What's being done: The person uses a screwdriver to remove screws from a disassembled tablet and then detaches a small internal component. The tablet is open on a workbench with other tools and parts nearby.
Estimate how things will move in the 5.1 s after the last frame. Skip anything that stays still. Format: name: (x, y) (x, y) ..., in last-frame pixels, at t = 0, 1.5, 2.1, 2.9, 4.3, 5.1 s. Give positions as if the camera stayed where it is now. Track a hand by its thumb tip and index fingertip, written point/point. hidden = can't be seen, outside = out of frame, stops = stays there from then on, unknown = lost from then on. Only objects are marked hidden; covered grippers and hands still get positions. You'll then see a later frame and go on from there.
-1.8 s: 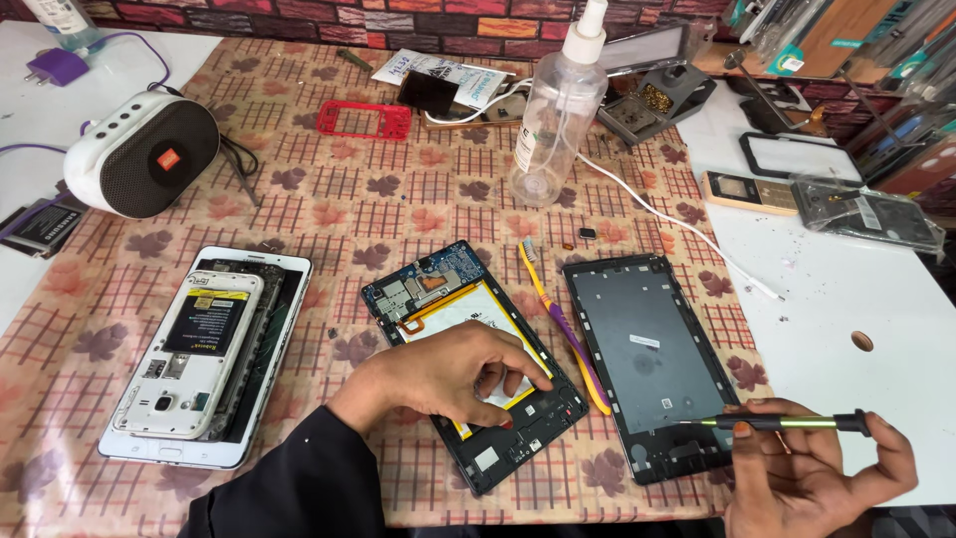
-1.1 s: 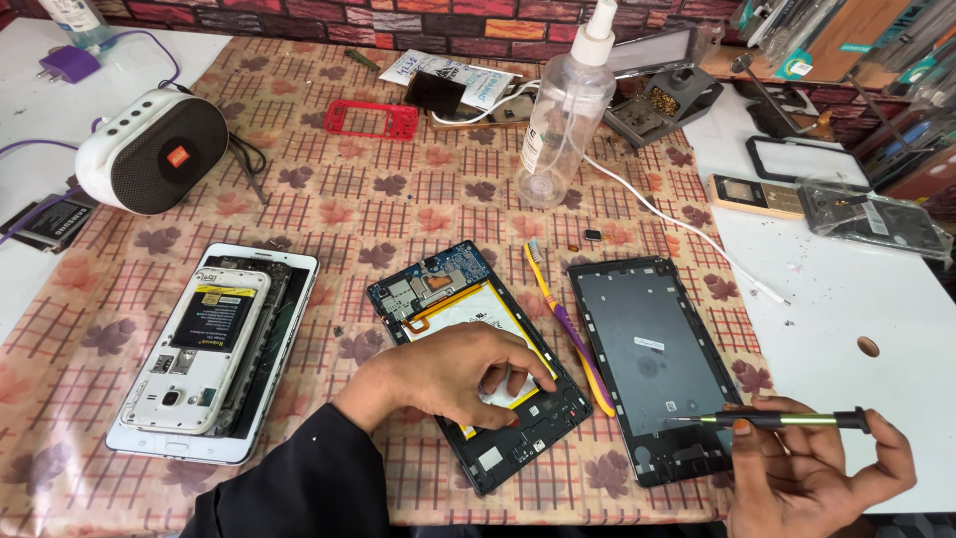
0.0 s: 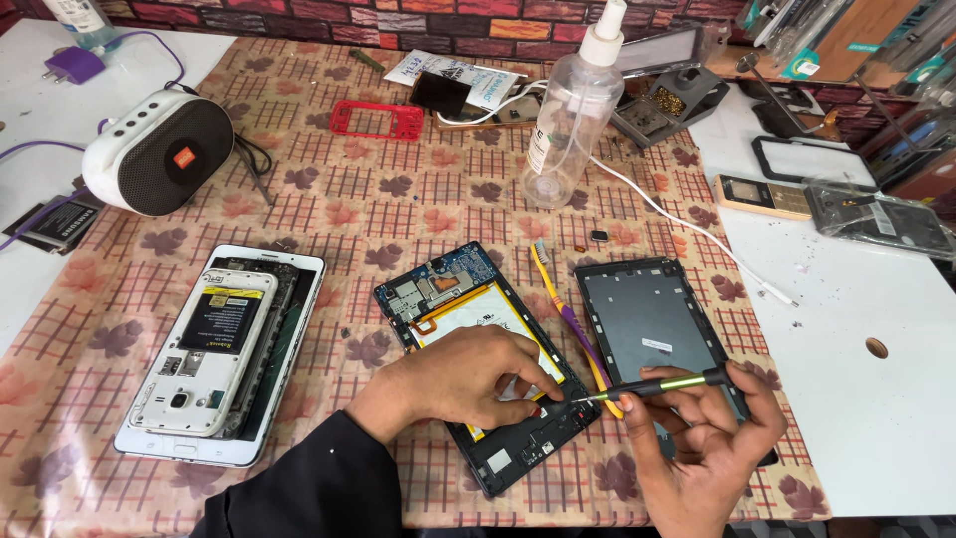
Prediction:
black and green precision screwdriver: (657, 386) (424, 363) (396, 366) (388, 387) (508, 438) (479, 413)
left hand: (529, 420)/(556, 406) (358, 391)/(387, 380) (323, 400)/(353, 388) (306, 422)/(338, 410) (290, 426)/(320, 413) (299, 423)/(328, 409)
right hand: (640, 402)/(733, 371) (415, 373)/(443, 346) (403, 382)/(425, 353) (384, 403)/(416, 372) (501, 422)/(558, 421) (473, 406)/(525, 395)

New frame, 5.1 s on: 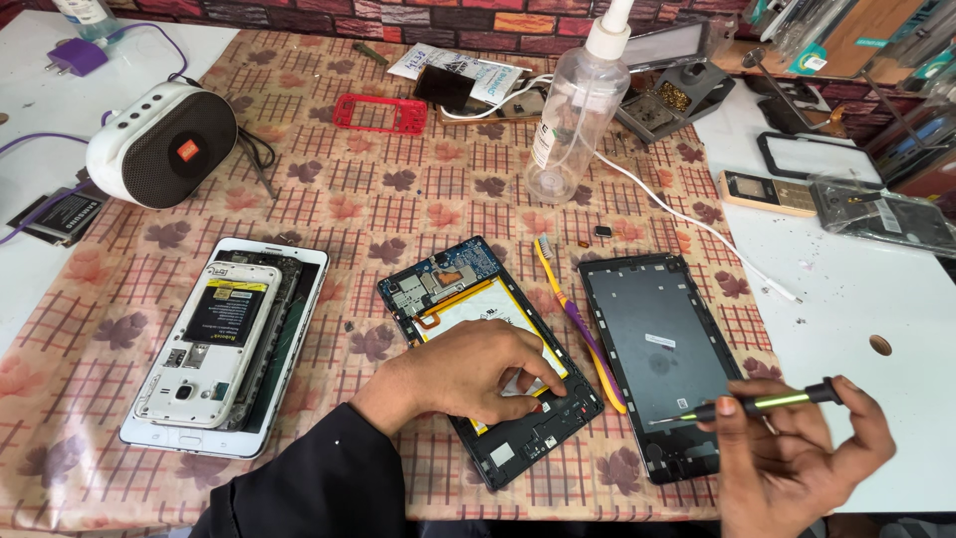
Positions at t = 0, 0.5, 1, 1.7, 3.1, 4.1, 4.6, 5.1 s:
black and green precision screwdriver: (750, 405) (627, 398) (609, 407) (598, 408) (551, 394) (547, 410) (552, 419) (525, 439)
left hand: (529, 414)/(554, 399) (509, 432)/(533, 413) (499, 442)/(525, 423) (496, 443)/(518, 436) (499, 409)/(516, 401) (483, 429)/(500, 418) (474, 447)/(494, 434) (447, 455)/(468, 442)
right hand: (732, 397)/(831, 384) (602, 402)/(702, 359) (589, 406)/(680, 363) (578, 410)/(665, 367) (552, 408)/(580, 367) (533, 424)/(584, 388) (559, 434)/(599, 410) (526, 450)/(565, 424)

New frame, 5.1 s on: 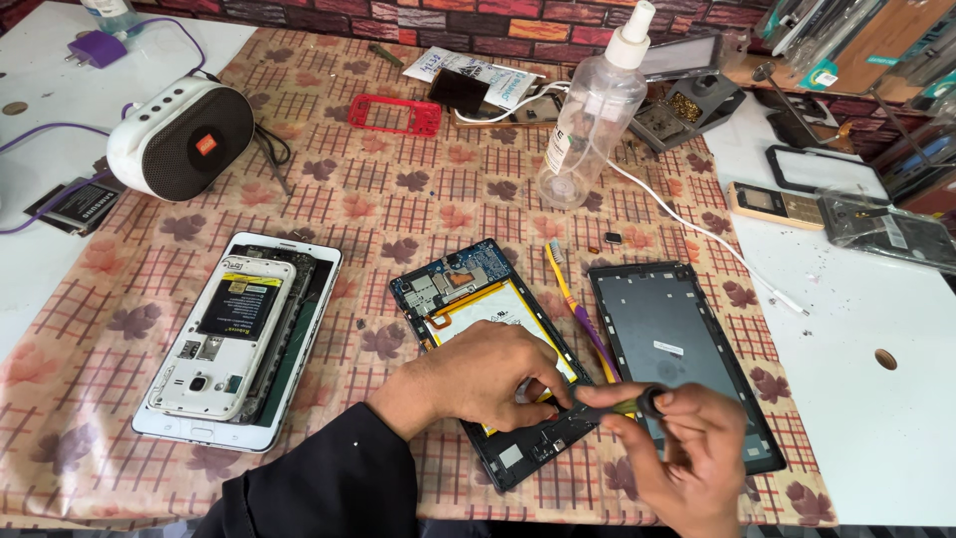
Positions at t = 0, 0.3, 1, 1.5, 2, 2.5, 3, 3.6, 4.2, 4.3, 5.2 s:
black and green precision screwdriver: (620, 407) (602, 404) (586, 418) (597, 422) (789, 421) (864, 423) (892, 389) (862, 428) (579, 215) (507, 197) (239, 253)
opened black tablet with yellow-edged white battery: (497, 363) (497, 363) (497, 363) (497, 363) (497, 363) (497, 363) (497, 363) (542, 362) (505, 393) (493, 390) (424, 417)
left hand: (544, 420)/(561, 410) (528, 423)/(546, 412) (509, 434)/(527, 423) (510, 433)/(523, 422) (500, 301)/(485, 249) (578, 292)/(545, 234) (666, 287)/(635, 220) (610, 320)/(583, 218) (454, 273)/(467, 224) (408, 242)/(423, 229) (178, 303)/(211, 291)
right hand: (617, 417)/(662, 392) (605, 417)/(643, 380) (586, 430)/(625, 398) (567, 424)/(655, 403) (825, 419)/(824, 410) (933, 424)/(914, 399) (891, 363)/(915, 358) (855, 405)/(883, 407) (571, 231)/(636, 143) (501, 212)/(553, 133) (239, 271)/(273, 212)

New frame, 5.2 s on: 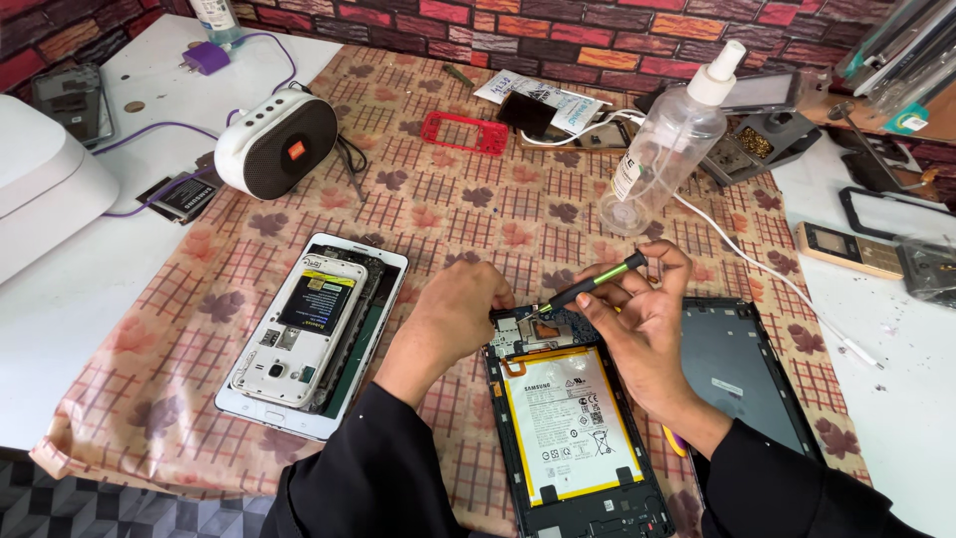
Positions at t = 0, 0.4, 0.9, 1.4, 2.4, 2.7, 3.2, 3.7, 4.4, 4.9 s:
black and green precision screwdriver: (589, 284) (572, 314) (548, 308) (561, 298) (612, 319) (576, 323) (427, 378) (483, 340) (524, 330) (542, 336)
left hand: (480, 319)/(508, 310) (454, 340)/(477, 336) (444, 326)/(461, 328) (468, 329)/(487, 333) (506, 337)/(528, 340) (484, 336)/(506, 337) (420, 374)/(426, 373) (445, 363)/(469, 367) (470, 358)/(491, 359) (488, 352)/(507, 353)
right hand: (584, 300)/(634, 251) (567, 328)/(632, 279) (545, 324)/(601, 272) (558, 315)/(610, 265) (609, 336)/(667, 290) (576, 340)/(624, 291) (419, 388)/(437, 344) (486, 353)/(501, 297) (513, 340)/(561, 284) (522, 347)/(566, 300)

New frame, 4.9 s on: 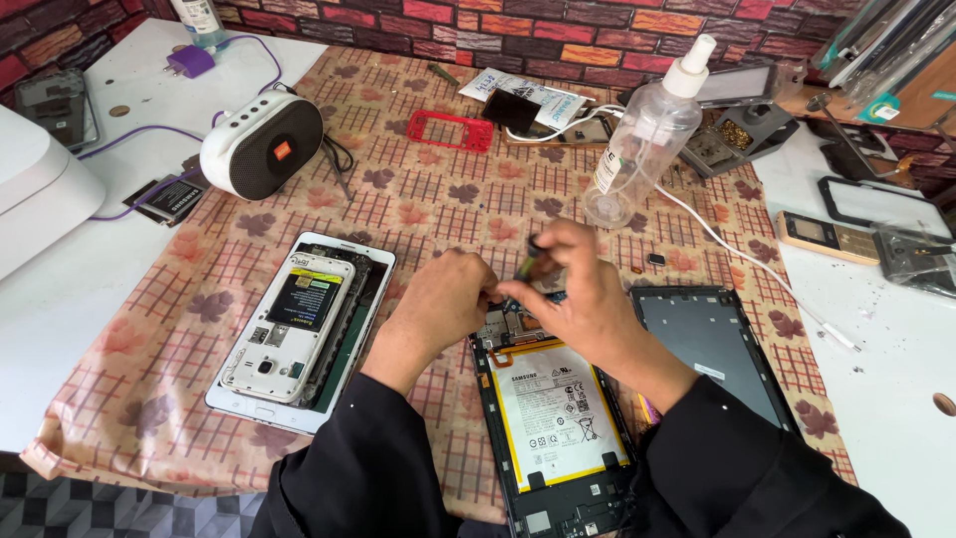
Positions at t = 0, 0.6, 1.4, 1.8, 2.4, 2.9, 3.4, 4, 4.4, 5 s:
black and green precision screwdriver: (524, 271) (533, 265) (562, 255) (538, 260) (560, 296) (662, 261) (869, 413) outside outside hidden
opened black tablet with yellow-edged white battery: (554, 412) (554, 412) (554, 412) (554, 412) (554, 412) (554, 412) (554, 412) (911, 503) (955, 515) (828, 431)
dark grey tablet back cover: (715, 381) (715, 381) (715, 381) (715, 381) (715, 381) (715, 381) (715, 381) outside (742, 403) (742, 403)
yellow and purple toothbrush: (639, 364) (639, 364) (639, 364) (639, 364) (639, 364) (639, 364) (639, 364) (639, 364) outside (770, 228)
left hand: (476, 297)/(494, 298) (480, 293)/(500, 295) (503, 285)/(525, 285) (494, 295)/(514, 295) (513, 322)/(528, 322) (543, 330)/(553, 327) (685, 405)/(652, 308) outside outside (775, 207)/(788, 189)
right hand: (506, 283)/(545, 235) (518, 276)/(562, 222) (542, 265)/(592, 211) (541, 277)/(554, 228) (554, 310)/(582, 259) (649, 256)/(725, 197) (896, 468)/(853, 436) outside outside outside

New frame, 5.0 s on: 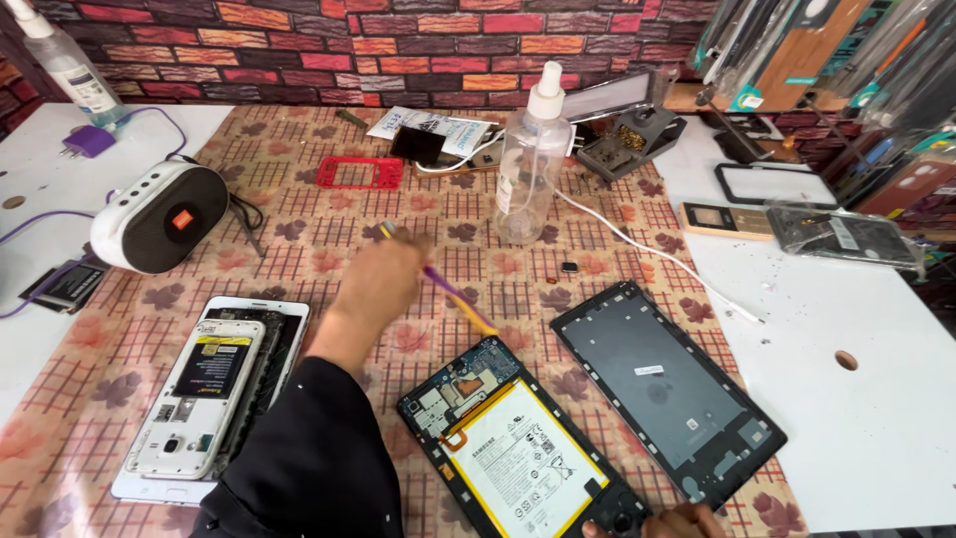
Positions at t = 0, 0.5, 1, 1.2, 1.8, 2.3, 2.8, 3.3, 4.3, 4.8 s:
black and green precision screwdriver: hidden hidden outside outside (462, 376) (466, 364) (467, 364) (460, 365) (460, 378) (470, 376)
opened black tablet with yellow-edged white battery: (517, 453) (414, 436) (361, 463) (359, 473) (381, 449) stops
yellow and purple toothbrush: (439, 279) (320, 249) (278, 321) stops
left hand: (408, 269)/(419, 251) (301, 279)/(321, 268) (362, 423)/(377, 385) (372, 408)/(385, 376) (414, 435)/(425, 408) (421, 429)/(432, 404) (425, 427)/(434, 404) (424, 426)/(433, 403) (432, 418)/(440, 406) (440, 414)/(447, 405)
right hand: (659, 455)/(683, 457) (493, 427)/(532, 413) (390, 532)/(403, 493) (509, 525)/(532, 479) (461, 401)/(489, 337) (458, 378)/(477, 334) (459, 380)/(476, 336) (455, 380)/(472, 338) (467, 393)/(477, 338) (473, 394)/(489, 340)

